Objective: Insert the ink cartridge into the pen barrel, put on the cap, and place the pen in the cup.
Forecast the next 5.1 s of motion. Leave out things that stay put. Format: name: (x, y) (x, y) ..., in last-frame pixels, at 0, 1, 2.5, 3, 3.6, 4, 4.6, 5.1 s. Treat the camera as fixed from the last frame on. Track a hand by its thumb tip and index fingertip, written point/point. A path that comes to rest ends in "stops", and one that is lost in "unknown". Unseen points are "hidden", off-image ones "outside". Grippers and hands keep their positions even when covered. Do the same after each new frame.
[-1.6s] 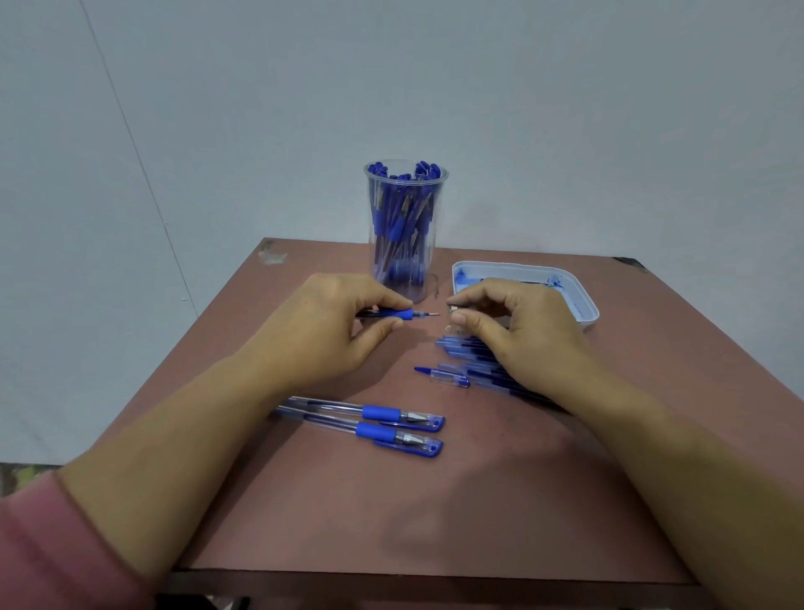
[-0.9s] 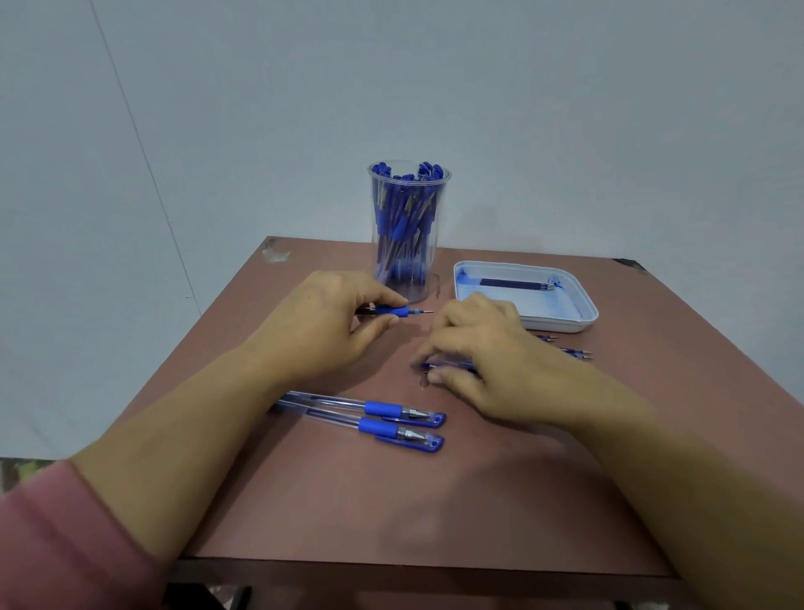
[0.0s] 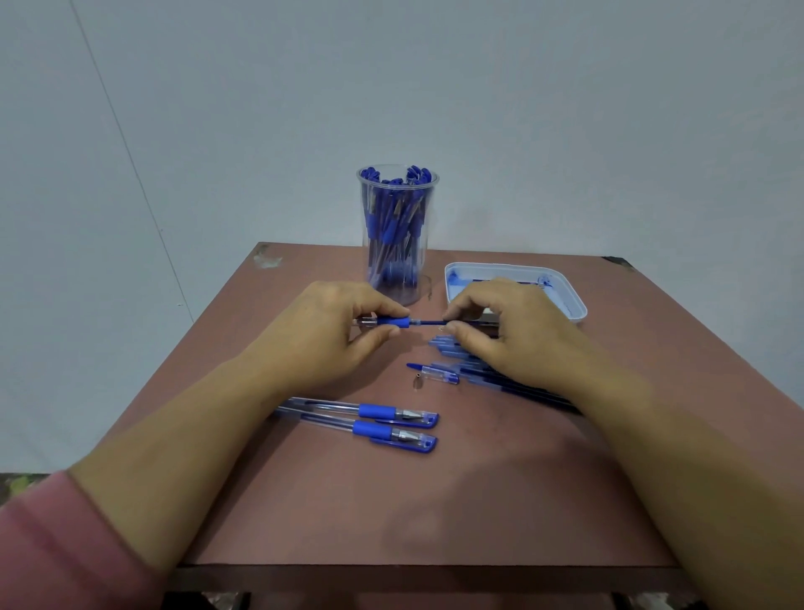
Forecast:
blue ink cartridge: (431, 323) (497, 337) hidden hidden hidden hidden hidden hidden
blue ink cartridge: hidden hidden (486, 293) (480, 304) (473, 309) stops
left hand: (396, 329)/(406, 311) (395, 330)/(409, 312) (393, 323)/(405, 305) (393, 316)/(401, 296) (394, 311)/(401, 292) (393, 321)/(403, 304) stops
right hand: (449, 327)/(443, 325) (474, 343)/(469, 339) (492, 286)/(488, 285) (477, 311)/(468, 307) (462, 314)/(460, 310) stops

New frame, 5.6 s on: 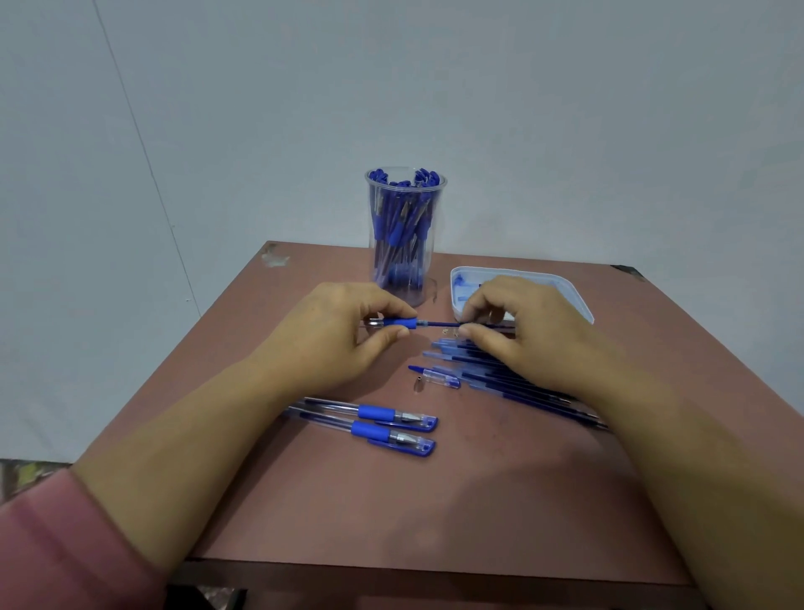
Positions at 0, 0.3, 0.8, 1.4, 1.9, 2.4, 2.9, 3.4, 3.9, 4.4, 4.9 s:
clear pen barrel with blue grip: (376, 323) (374, 318) (370, 309) (369, 310) (378, 320) (379, 319) (379, 321) (379, 321) (361, 310) (362, 308) (372, 320)
clear pen cap with blue clip: (436, 375) (436, 375) (436, 375) (436, 375) (436, 375) (436, 375) (436, 375) (436, 375) (436, 375) (427, 378) (448, 321)
silver cone pen tip: (418, 384) (418, 384) (418, 384) (444, 317) (436, 321) (430, 320) (434, 322) (436, 321) (412, 309) (415, 307) (423, 320)
blue ink cartridge: (452, 325) (433, 317) (417, 306) (418, 308) hidden hidden hidden hidden hidden hidden hidden
left hand: (404, 329)/(413, 313) (403, 322)/(411, 308) (394, 314)/(406, 299) (394, 314)/(404, 299) (406, 326)/(417, 310) (408, 325)/(417, 308) (409, 326)/(420, 309) (408, 325)/(419, 308) (385, 315)/(396, 300) (389, 313)/(399, 299) (396, 327)/(408, 310)
right hand: (460, 328)/(460, 325) (470, 330)/(467, 314) (453, 352)/(441, 329) (445, 324)/(439, 315) (433, 331)/(433, 318) (432, 323)/(432, 318) (432, 327)/(429, 313) (431, 329)/(427, 305) (428, 371)/(437, 340) (421, 391)/(421, 376) (445, 331)/(444, 324)

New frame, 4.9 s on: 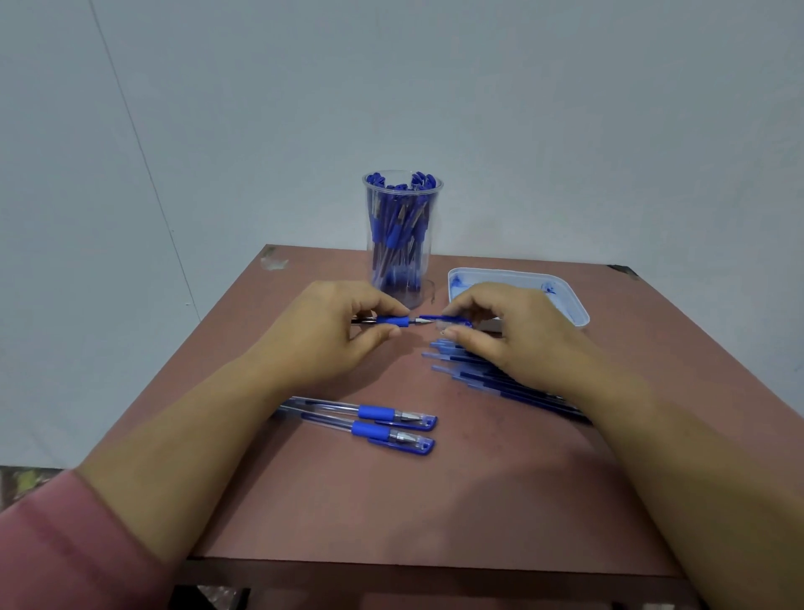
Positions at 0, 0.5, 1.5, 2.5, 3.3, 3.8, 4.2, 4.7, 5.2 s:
clear pen barrel with blue grip: (371, 321) (381, 329) (467, 181) hidden hidden hidden hidden hidden hidden
clear pen barrel with blue grip: (357, 410) (357, 410) (357, 410) (357, 410) (385, 362) (388, 329) (378, 335) (361, 325) (375, 333)
clear pen cap with blue clip: (446, 321) (438, 328) (534, 160) hidden hidden hidden hidden hidden hidden
clear pen cap with blue clip: (415, 421) (415, 421) (415, 421) (415, 421) (434, 352) (438, 330) (441, 335) (434, 400) (441, 399)
silver cone pen tip: (410, 418) (410, 418) hidden hidden (426, 352) (422, 341) (418, 332) (414, 322) (425, 335)
left hand: (395, 328)/(407, 311) (407, 340)/(418, 316) (414, 417)/(401, 349) (411, 416)/(401, 345) (413, 395)/(402, 351) (421, 335)/(428, 323) (407, 336)/(434, 321) (397, 336)/(407, 316) (406, 345)/(418, 323)
right hand: (443, 331)/(442, 324) (429, 331)/(422, 316) (523, 166)/(537, 142) (436, 230)/(421, 212) (437, 357)/(433, 351) (445, 329)/(442, 321) (451, 329)/(446, 325) (441, 391)/(444, 387) (424, 336)/(422, 338)

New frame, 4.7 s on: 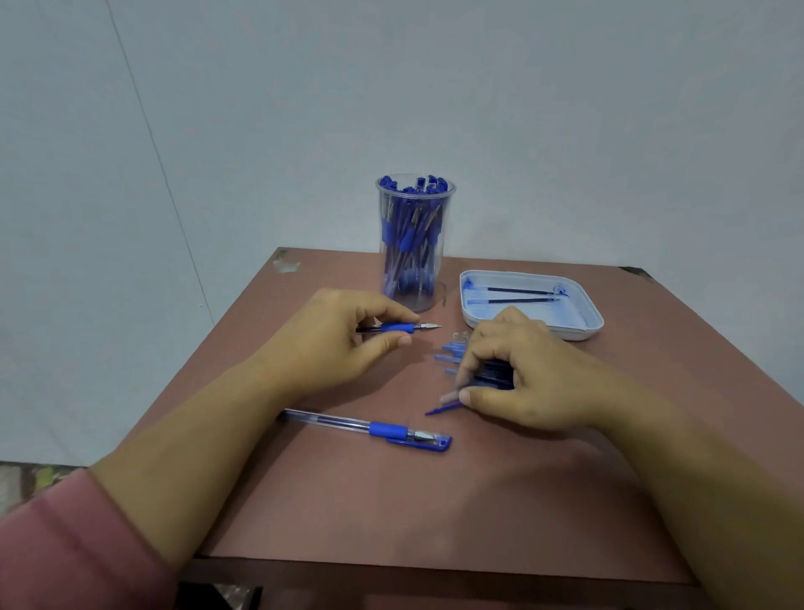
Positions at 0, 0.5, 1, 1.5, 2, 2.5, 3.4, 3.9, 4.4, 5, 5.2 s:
clear pen barrel with blue grip: (376, 328) (389, 337) (390, 337) (390, 330) (388, 331) (376, 318) (381, 328) (384, 331) (373, 318) stops
silver cone pen tip: (428, 326) (439, 339) (443, 340) (438, 331) (440, 335) (465, 313) (442, 381) stops
blue ink cartridge: hidden hidden hidden hidden hidden (424, 317) (442, 330) (446, 333) (499, 331) (490, 364) (490, 364)
left hand: (411, 340)/(420, 320) (420, 349)/(431, 327) (424, 345)/(432, 326) (423, 338)/(427, 321) (423, 338)/(429, 322) (404, 320)/(411, 308) (413, 335)/(419, 321) (415, 339)/(421, 324) (401, 325)/(409, 314) stops
right hand: (455, 395)/(458, 390) (438, 339)/(436, 342) (436, 349)/(439, 337) (438, 329)/(434, 332) (433, 334)/(430, 319) (467, 312)/(455, 306) (462, 332)/(462, 334) (468, 336)/(459, 326) (491, 333)/(482, 332) (484, 357)/(469, 351) (485, 360)/(469, 352)

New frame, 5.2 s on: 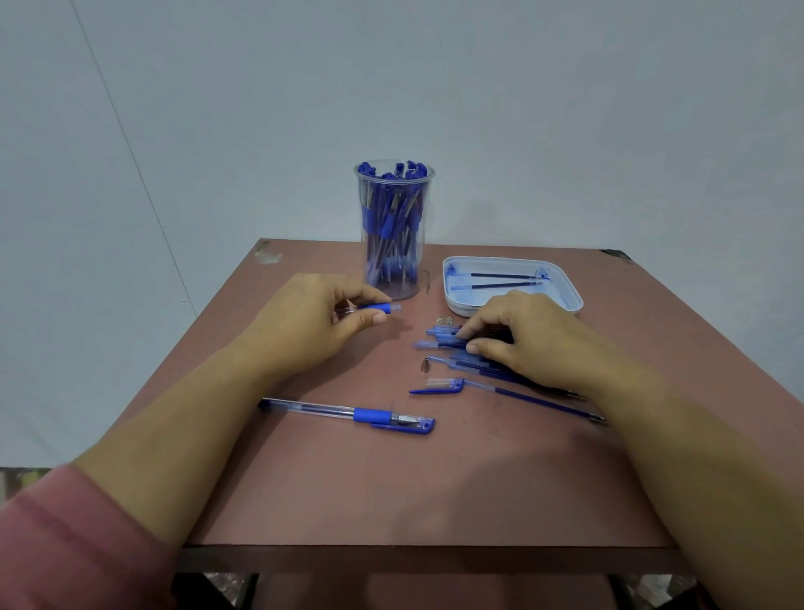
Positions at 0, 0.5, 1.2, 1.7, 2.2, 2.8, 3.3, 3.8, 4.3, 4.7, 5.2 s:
silver cone pen tip: (426, 366) (426, 366) (426, 366) (426, 366) (426, 366) (426, 366) (426, 366) (426, 366) (426, 366) (424, 320) (420, 314)
blue ink cartridge: (498, 284) (498, 284) (482, 268) (451, 305) (445, 310) (441, 319) (416, 320) (403, 315) (392, 308) (391, 309) hidden
left hand: (383, 314)/(391, 302) (387, 319)/(396, 305) (386, 314)/(394, 302) (387, 310)/(397, 298) (381, 303)/(387, 290) (386, 319)/(394, 304) (395, 325)/(403, 308) (394, 323)/(402, 305) (388, 315)/(395, 298) (387, 315)/(393, 299) (398, 322)/(405, 305)
right hand: (467, 344)/(452, 337) (496, 281)/(488, 273) (474, 272)/(473, 272) (454, 305)/(451, 304) (444, 309)/(442, 308) (443, 316)/(438, 318) (440, 327)/(432, 320) (432, 329)/(416, 308) (432, 343)/(425, 331) (423, 327)/(419, 325) (417, 323)/(413, 308)

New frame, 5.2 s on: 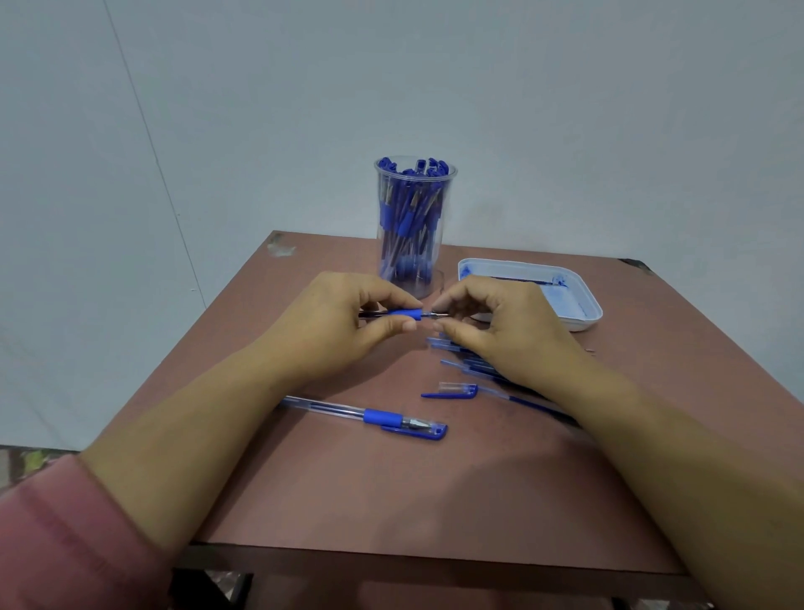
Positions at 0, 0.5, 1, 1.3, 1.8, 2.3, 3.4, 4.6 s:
clear pen barrel with blue grip: (381, 313) (381, 311) (381, 311) (381, 311) (381, 313) (375, 306) (386, 320) (467, 190)
clear pen cap with blue clip: (452, 391) (452, 391) (452, 391) (452, 391) (452, 391) (452, 391) (444, 322) (534, 169)
left hand: (414, 323)/(421, 305) (414, 321)/(421, 304) (413, 322)/(420, 304) (414, 321)/(423, 305) (413, 321)/(422, 304) (405, 315)/(412, 298) (414, 328)/(425, 307) (452, 430)/(426, 319)
right hand: (433, 324)/(430, 309) (434, 316)/(431, 311) (431, 319)/(424, 294) (434, 311)/(425, 296) (432, 322)/(427, 307) (448, 386)/(441, 362) (430, 322)/(423, 313) (515, 171)/(521, 150)

